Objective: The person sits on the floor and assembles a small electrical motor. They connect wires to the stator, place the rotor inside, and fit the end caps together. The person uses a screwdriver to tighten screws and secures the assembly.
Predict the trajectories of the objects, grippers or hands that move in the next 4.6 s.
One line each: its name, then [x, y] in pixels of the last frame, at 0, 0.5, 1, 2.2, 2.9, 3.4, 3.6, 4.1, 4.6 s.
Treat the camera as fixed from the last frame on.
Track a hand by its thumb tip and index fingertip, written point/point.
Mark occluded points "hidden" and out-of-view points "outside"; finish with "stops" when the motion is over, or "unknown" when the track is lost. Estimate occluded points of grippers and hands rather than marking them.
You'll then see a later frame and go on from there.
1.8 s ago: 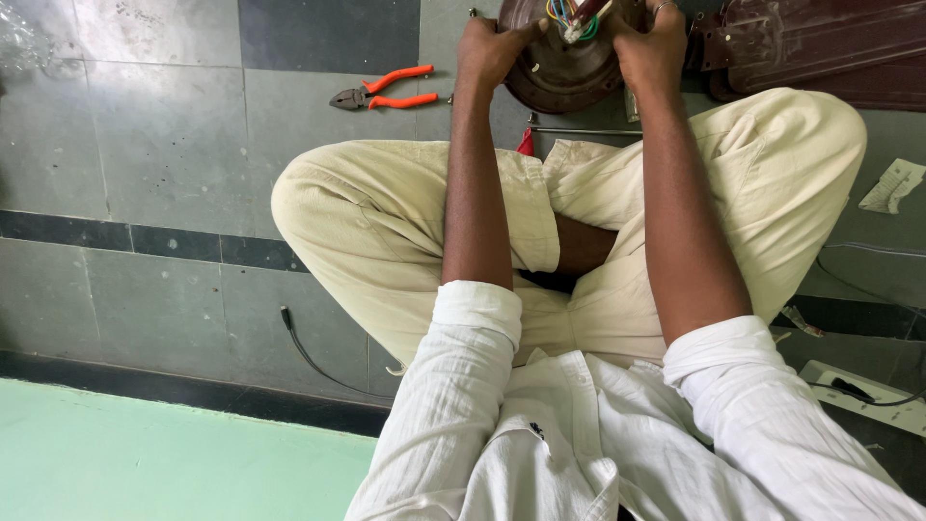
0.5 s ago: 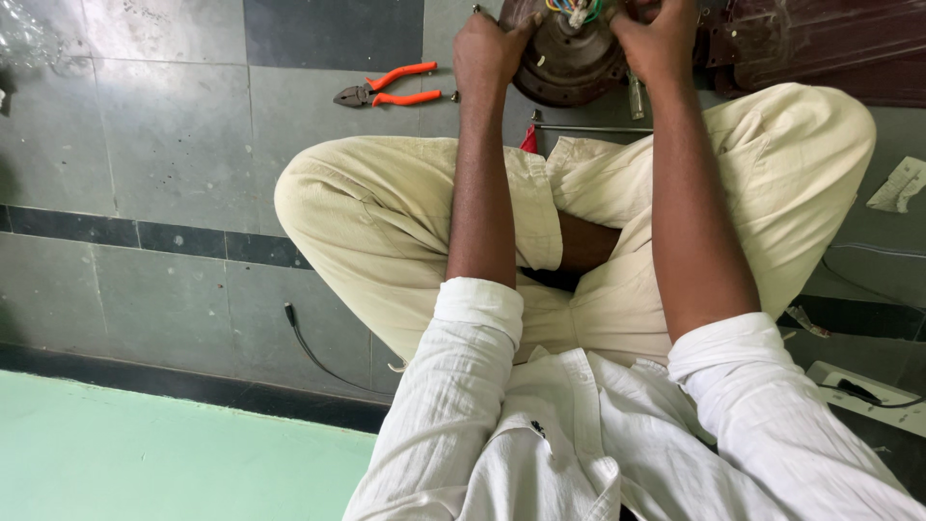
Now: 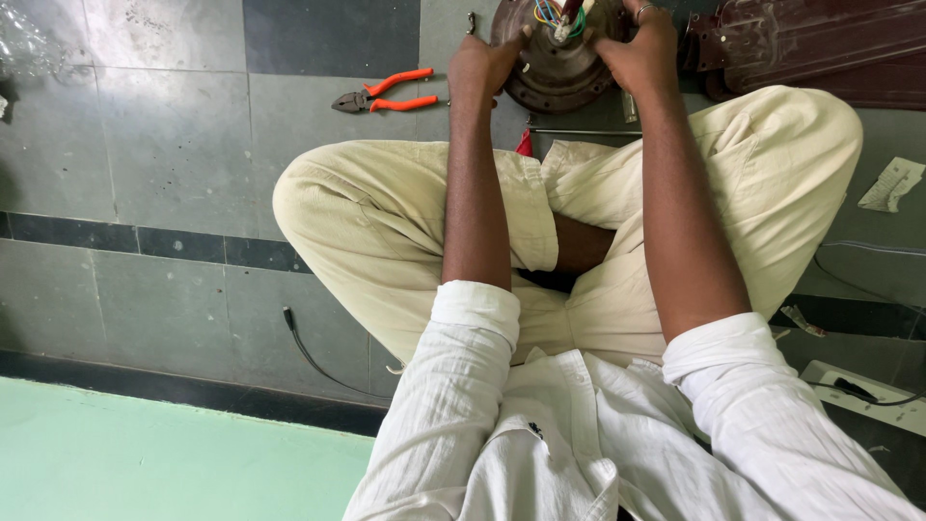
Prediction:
maroon fan motor body with rod and capacitor: [560, 49] [553, 36] [562, 35] [560, 53] [556, 54] [558, 54] [564, 50] [586, 52] [580, 51]
left hand: [530, 31]/[493, 60] [511, 9]/[484, 36] [510, 29]/[484, 26] [516, 25]/[498, 21] [516, 28]/[480, 31] [522, 39]/[494, 27] [566, 78]/[505, 9] [595, 38]/outside [590, 37]/[531, 17]
right hand: [592, 37]/[619, 0] [536, 101]/outside [549, 81]/outside [609, 19]/[619, 9] [603, 29]/[617, 12] [602, 31]/[625, 13] [601, 34]/[625, 15] [622, 13]/[633, 3] [642, 5]/[621, 8]

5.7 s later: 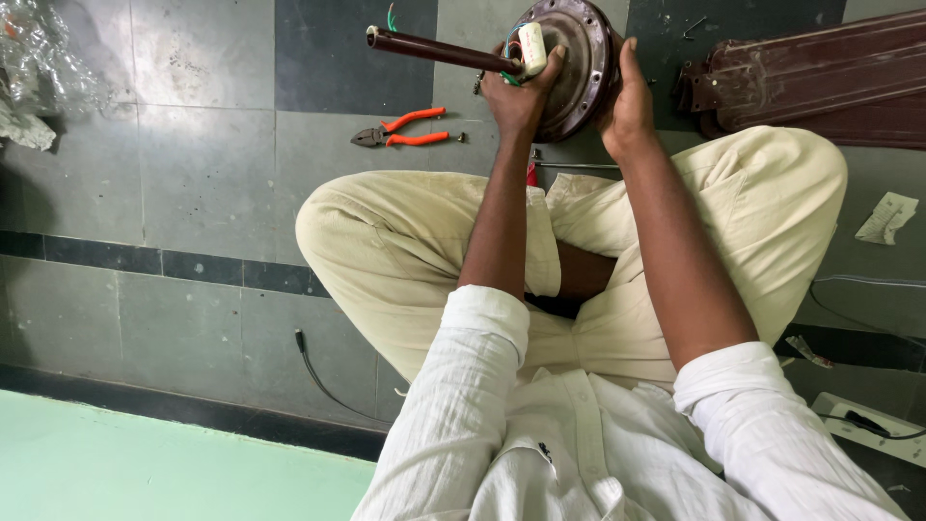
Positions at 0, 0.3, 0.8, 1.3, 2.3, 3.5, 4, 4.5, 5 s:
maroon fan motor body with rod and capacitor: [564, 67] [568, 67] [564, 71] [570, 73] [551, 69] [570, 68] [557, 58] [538, 57] [562, 57]
round maroon motor end cover: [612, 75] [607, 70] [597, 70] [613, 66] [578, 55] [609, 52] [596, 45] [570, 41] [599, 42]
left hand: [563, 54]/[518, 45] [554, 49]/[541, 51] [542, 54]/[537, 59] [463, 71]/[504, 85] [366, 102]/[476, 20] [536, 82]/[532, 88] [537, 88]/[524, 90] [534, 87]/[523, 81] [533, 85]/[527, 82]
right hand: [636, 41]/[595, 37] [634, 39]/[599, 42] [621, 40]/[602, 24] [581, 68]/[602, 37] [546, 88]/[575, 21] [576, 76]/[600, 33] [566, 71]/[587, 26] [540, 77]/[564, 25] [567, 66]/[588, 26]

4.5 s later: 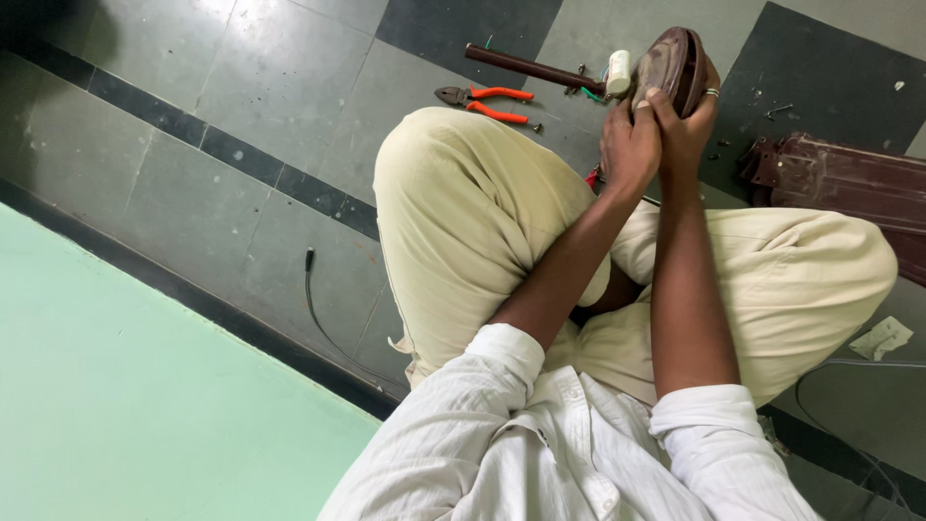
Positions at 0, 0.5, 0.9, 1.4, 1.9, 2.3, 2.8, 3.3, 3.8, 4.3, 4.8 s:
maroon fan motor body with rod and capacitor: [658, 77] [678, 86] [680, 90] [674, 96] [640, 95] [646, 95] [643, 98] [621, 95] stops
round maroon motor end cover: [696, 72] [720, 84] [726, 87] [706, 99] [675, 103] [678, 104] [682, 109] [677, 108] [679, 112] [687, 123] [688, 125]
left hand: [645, 102]/[629, 95] [643, 100]/[633, 98] [625, 90]/[607, 83] [662, 103]/[611, 88] [624, 77]/[592, 80] [630, 80]/[588, 81] [624, 82]/[590, 80] [604, 76]/[604, 81] [595, 73]/[599, 81] [595, 75]/[586, 85] [593, 75]/[580, 89]
right hand: [655, 95]/[694, 57] [683, 94]/[713, 66] [694, 100]/[724, 71] [726, 104]/[717, 73] [709, 97]/[708, 59] [700, 95]/[704, 61] [713, 97]/[706, 69] [734, 100]/[712, 81] [747, 98]/[746, 84] [761, 112]/[754, 103] [726, 114]/[779, 107]

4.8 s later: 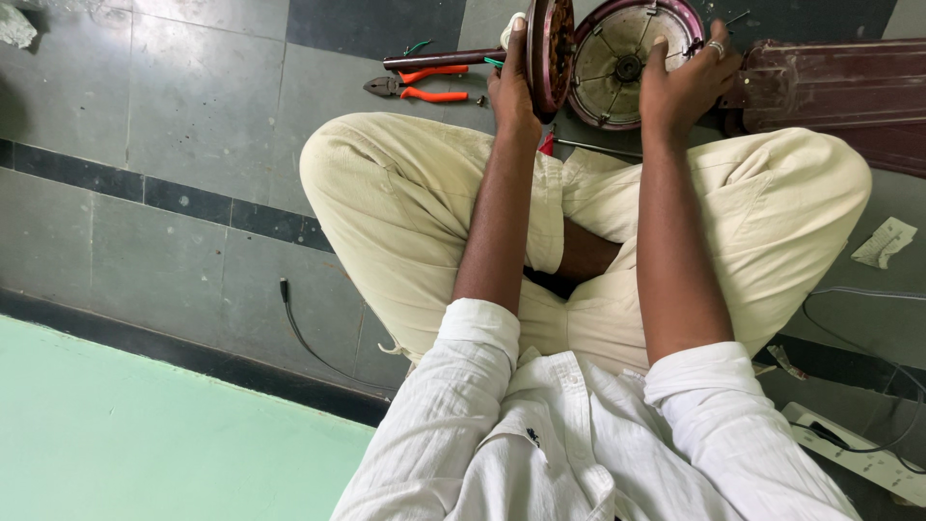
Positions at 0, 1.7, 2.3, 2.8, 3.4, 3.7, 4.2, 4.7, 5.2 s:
round maroon motor end cover: [631, 65] [633, 46] [627, 52] [600, 52] [588, 53] [583, 53] [585, 53] [612, 53] [611, 52]
left hand: [518, 35]/[513, 51] [513, 35]/[519, 49] [518, 37]/[530, 50] [517, 36]/[538, 40] [521, 34]/[541, 42] [524, 35]/[529, 55] [537, 47]/[533, 29] [542, 43]/[534, 21] [544, 43]/[534, 17]
right hand: [668, 44]/[721, 24] [670, 12]/outside [675, 32]/[682, 38] [641, 30]/[638, 5] [599, 63]/outside [575, 67]/[590, 7] [582, 64]/[595, 7] [666, 28]/[616, 3] [660, 27]/[625, 3]

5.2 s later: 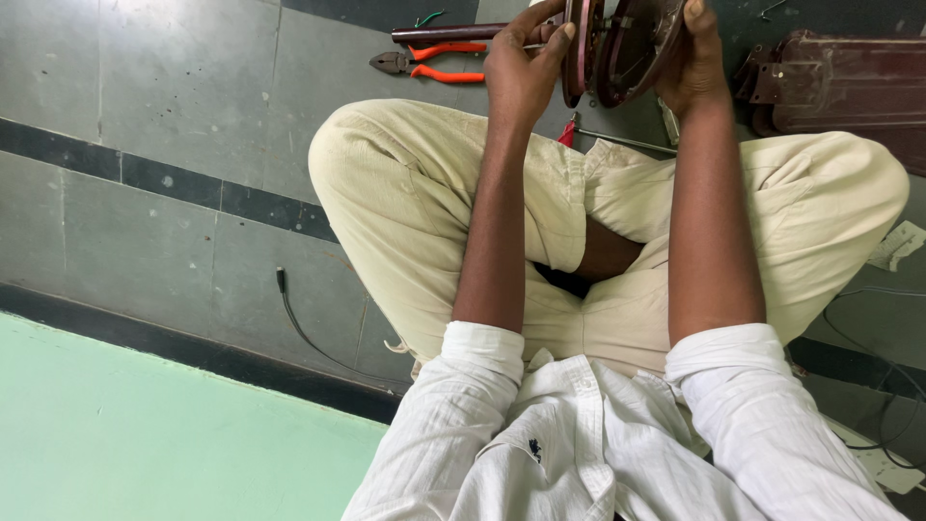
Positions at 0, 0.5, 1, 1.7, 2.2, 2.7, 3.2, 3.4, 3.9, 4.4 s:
round maroon motor end cover: [638, 39] [623, 40] [609, 43] [642, 36] [640, 38] [636, 38] [620, 39] [614, 41] stops
right hand: [697, 15]/outside [643, 19]/outside [618, 22]/outside [691, 8]/outside [691, 10]/outside [690, 10]/outside [642, 37]/outside [621, 55]/outside [629, 40]/outside [622, 26]/outside

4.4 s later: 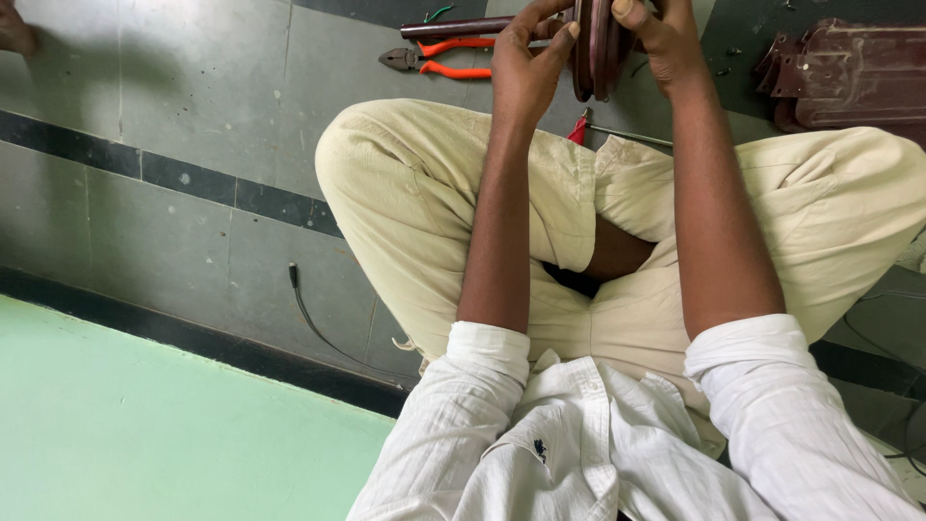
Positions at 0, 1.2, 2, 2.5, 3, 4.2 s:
maroon fan motor body with rod and capacitor: [584, 35] [586, 33] [592, 34] [595, 31] [594, 25] [674, 44]
left hand: [571, 30]/outside [576, 27]/outside [584, 29]/outside [612, 40]/outside [612, 37]/outside [582, 26]/[584, 24]
right hand: [623, 20]/outside [613, 19]/outside [620, 6]/outside [621, 7]/outside outside outside

